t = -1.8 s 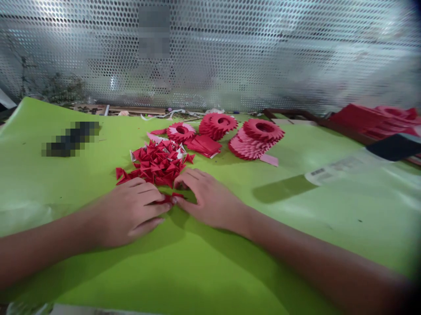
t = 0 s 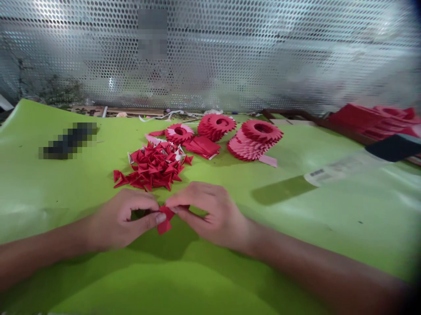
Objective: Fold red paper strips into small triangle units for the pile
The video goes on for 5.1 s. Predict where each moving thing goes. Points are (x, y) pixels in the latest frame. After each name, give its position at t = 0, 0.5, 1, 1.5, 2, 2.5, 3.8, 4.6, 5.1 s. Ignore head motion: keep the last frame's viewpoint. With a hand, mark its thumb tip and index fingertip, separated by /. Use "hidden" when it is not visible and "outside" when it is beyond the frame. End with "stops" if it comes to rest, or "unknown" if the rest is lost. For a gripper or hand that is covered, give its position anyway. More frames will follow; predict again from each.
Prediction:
red folded paper strip: (164, 219) (164, 208) (162, 217) (162, 220) (161, 228) (164, 221) (152, 211) (159, 212) (164, 215)
left hand: (167, 213)/(156, 228) (163, 206)/(154, 221) (163, 208)/(152, 225) (160, 207)/(150, 224) (159, 211)/(141, 229) (161, 206)/(149, 224) (145, 196)/(136, 222) (151, 199)/(145, 220) (156, 204)/(151, 223)
right hand: (172, 206)/(164, 209) (169, 201)/(166, 200) (174, 216)/(168, 216) (174, 222)/(165, 214) (162, 217)/(175, 230) (165, 205)/(175, 221) (172, 207)/(173, 219) unknown

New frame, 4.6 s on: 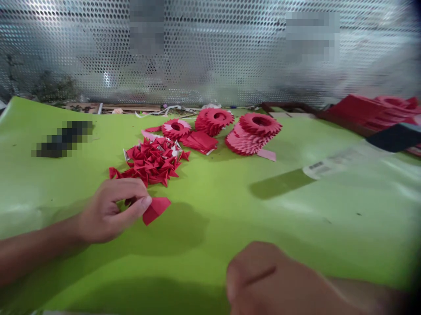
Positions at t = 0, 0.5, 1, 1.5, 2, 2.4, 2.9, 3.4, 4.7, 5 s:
red folded paper strip: (155, 208) (161, 211) (159, 206) (160, 205) (157, 205) (156, 202) (163, 191) (162, 192) (159, 196) (159, 199)
left hand: (148, 195)/(142, 216) (153, 201)/(148, 219) (153, 194)/(140, 220) (157, 202)/(160, 208) (154, 205)/(157, 201) (153, 204)/(155, 200) (156, 196)/(156, 189) (161, 193)/(155, 213) (161, 200)/(148, 214) (161, 204)/(147, 215)

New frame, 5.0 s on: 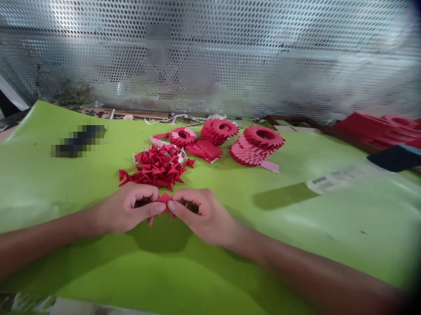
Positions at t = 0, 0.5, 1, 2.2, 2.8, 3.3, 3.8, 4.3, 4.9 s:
red folded paper strip: (165, 202) (165, 200) (165, 201) (168, 213) (166, 204) (165, 204) (166, 205) (165, 200) (165, 201)
left hand: (167, 206)/(152, 217) (165, 203)/(151, 216) (165, 203)/(151, 216) (157, 211)/(163, 212) (158, 202)/(158, 212) (159, 202)/(155, 215) (160, 203)/(154, 216) (159, 199)/(158, 210) (151, 188)/(163, 200)
right hand: (166, 202)/(171, 219) (167, 201)/(173, 218) (166, 204)/(175, 219) (165, 206)/(170, 219) (173, 200)/(174, 217) (172, 195)/(173, 212) stops

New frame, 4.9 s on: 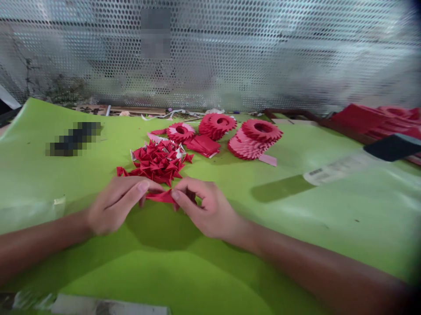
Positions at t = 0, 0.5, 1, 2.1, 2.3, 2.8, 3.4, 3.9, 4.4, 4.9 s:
red folded paper strip: (164, 197) (164, 218) (161, 198) (163, 194) (164, 198) (164, 198) (169, 209) (170, 205) (168, 203) (169, 197)
left hand: (150, 184)/(162, 196) (161, 208)/(153, 217) (165, 196)/(163, 201) (162, 195)/(153, 209) (163, 198)/(151, 212) (163, 200)/(151, 213) (163, 213)/(161, 208) (162, 204)/(161, 207) (162, 203)/(160, 206) (164, 199)/(162, 201)
right hand: (171, 192)/(175, 205) (165, 203)/(173, 216) (165, 206)/(176, 219) (165, 198)/(171, 214) (164, 203)/(172, 216) (162, 201)/(170, 217) (166, 204)/(175, 220) (166, 199)/(174, 214) (169, 204)/(174, 214) (166, 205)/(175, 213)

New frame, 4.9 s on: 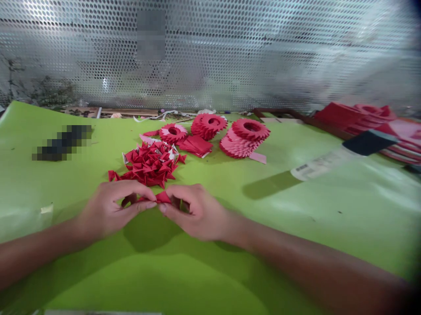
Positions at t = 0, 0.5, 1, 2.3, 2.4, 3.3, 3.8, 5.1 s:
left hand: (156, 201)/(155, 203) (149, 203)/(150, 203) (148, 205)/(149, 202) (156, 199)/(153, 207) (156, 197)/(153, 206) (155, 192)/(148, 211) (157, 194)/(149, 214) (155, 196)/(149, 212)
right hand: (159, 207)/(168, 214) (156, 210)/(165, 216) (159, 211)/(169, 216) (159, 203)/(167, 213) (160, 200)/(167, 213) (160, 206)/(154, 203) (163, 202)/(154, 209) (159, 204)/(160, 204)

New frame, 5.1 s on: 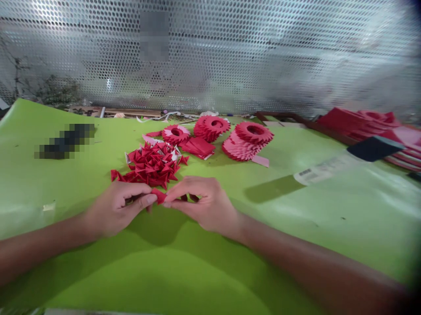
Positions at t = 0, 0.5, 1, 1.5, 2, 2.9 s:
left hand: (157, 196)/(151, 213) (157, 196)/(151, 212) (159, 200)/(154, 216) (157, 204)/(148, 221) (160, 203)/(155, 221) (157, 203)/(150, 224)
right hand: (161, 205)/(163, 205) (160, 198)/(163, 192) (159, 200)/(167, 211) (160, 212)/(170, 220) (161, 198)/(166, 213) (159, 201)/(167, 214)

